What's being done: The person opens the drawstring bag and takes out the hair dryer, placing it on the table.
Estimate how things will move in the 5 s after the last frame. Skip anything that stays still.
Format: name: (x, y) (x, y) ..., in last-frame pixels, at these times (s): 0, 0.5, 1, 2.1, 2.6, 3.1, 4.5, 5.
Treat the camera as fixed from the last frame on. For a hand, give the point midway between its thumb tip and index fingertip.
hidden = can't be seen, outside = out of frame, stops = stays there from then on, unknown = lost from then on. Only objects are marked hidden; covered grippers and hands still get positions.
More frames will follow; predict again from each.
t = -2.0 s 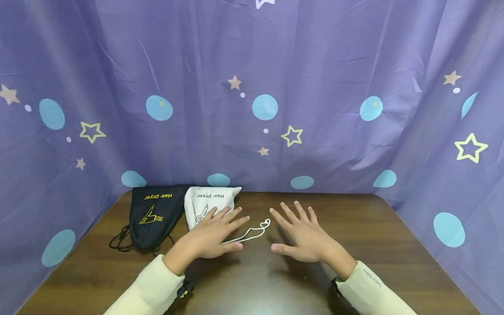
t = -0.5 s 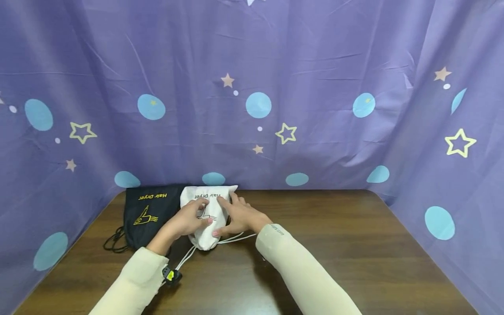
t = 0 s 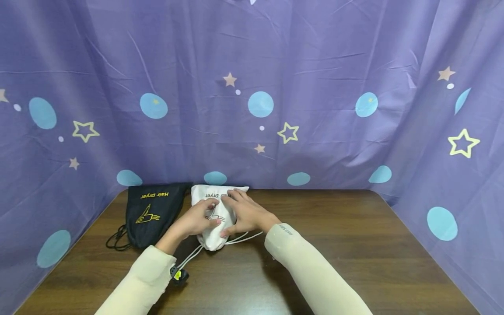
white drawstring bag: (217, 214) (224, 215) (234, 216) (257, 218) (264, 219) (266, 219) (265, 211) (264, 204)
left hand: (213, 212) (222, 214) (232, 214) (255, 215) (265, 217) (267, 218) (258, 219) (258, 219)
right hand: (216, 215) (222, 217) (233, 218) (256, 221) (265, 221) (268, 223) (269, 229) (271, 212)

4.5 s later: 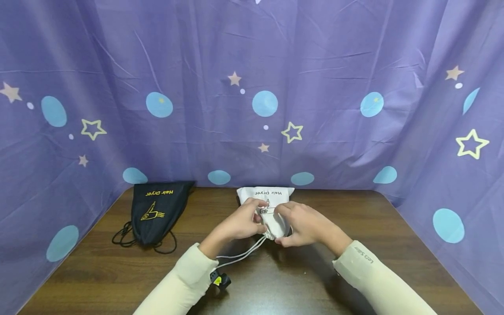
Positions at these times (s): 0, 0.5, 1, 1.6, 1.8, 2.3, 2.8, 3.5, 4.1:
white drawstring bag: (268, 210) (268, 203) (267, 201) (271, 197) stops
left hand: (261, 218) (261, 218) (266, 216) (260, 197) (260, 197) (263, 198) (262, 198) (262, 196) (256, 193)
right hand: (272, 228) (274, 211) (274, 199) (274, 201) (276, 199) (274, 201) (274, 198) (273, 194) (274, 190)

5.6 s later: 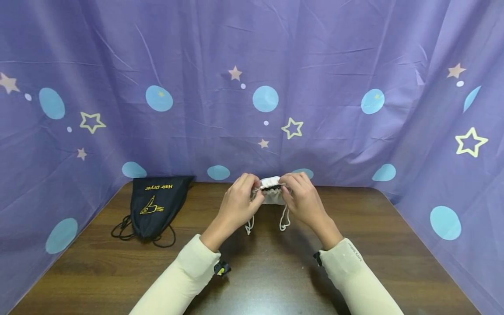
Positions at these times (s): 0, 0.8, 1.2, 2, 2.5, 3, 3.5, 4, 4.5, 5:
left hand: (252, 190) (253, 189) (249, 188) (246, 189) (244, 187) (240, 188) stops
right hand: (276, 184) (276, 185) (280, 185) (287, 185) (291, 189) (297, 189) stops

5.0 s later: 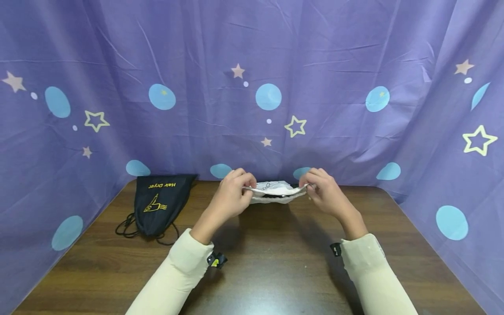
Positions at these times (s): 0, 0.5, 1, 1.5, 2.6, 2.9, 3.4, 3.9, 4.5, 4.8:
white drawstring bag: (276, 192) (274, 196) (272, 203) (272, 211) (272, 209) stops
left hand: (244, 190) (248, 201) (255, 219) (258, 240) (261, 228) (260, 221) (259, 219) (261, 219) (250, 212) (239, 210)
right hand: (300, 187) (301, 195) (302, 211) (307, 227) (293, 243) (287, 247) (282, 228) (275, 224) (281, 222) (280, 221)

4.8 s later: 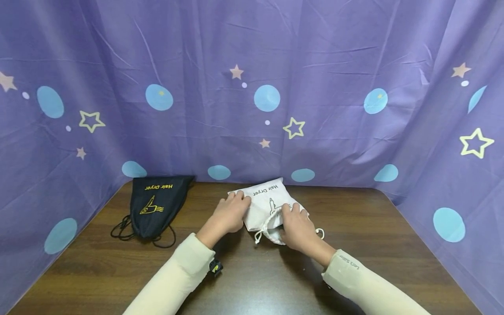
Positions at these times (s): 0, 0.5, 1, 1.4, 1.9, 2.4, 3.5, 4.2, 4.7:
dark hair dryer: (280, 227) (280, 225) (283, 218) (289, 217) (293, 219) (293, 216) (294, 213) (298, 212) (298, 213)
left hand: (237, 212) (236, 207) (233, 205) (234, 208) (226, 207) stops
right hand: (278, 223) (280, 222) (277, 217) (284, 216) (294, 223) (295, 218) (297, 214) stops

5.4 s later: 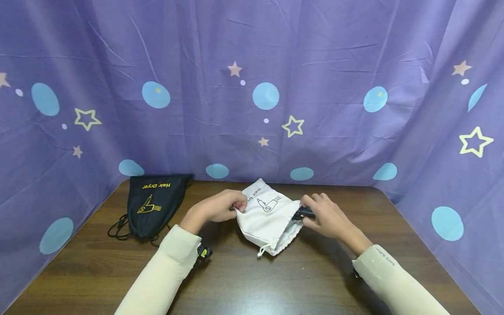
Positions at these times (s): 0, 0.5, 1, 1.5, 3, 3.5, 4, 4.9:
white drawstring bag: (267, 215) (268, 215) (265, 213) (264, 217) (250, 229) (244, 225) (242, 226) (240, 224)
dark hair dryer: (300, 214) (302, 215) (300, 214) (300, 213) (290, 216) (282, 214) (278, 214) (277, 211)
left hand: (229, 211) (230, 209) (225, 207) (241, 210) (243, 198) (240, 198) (245, 198) (241, 197)

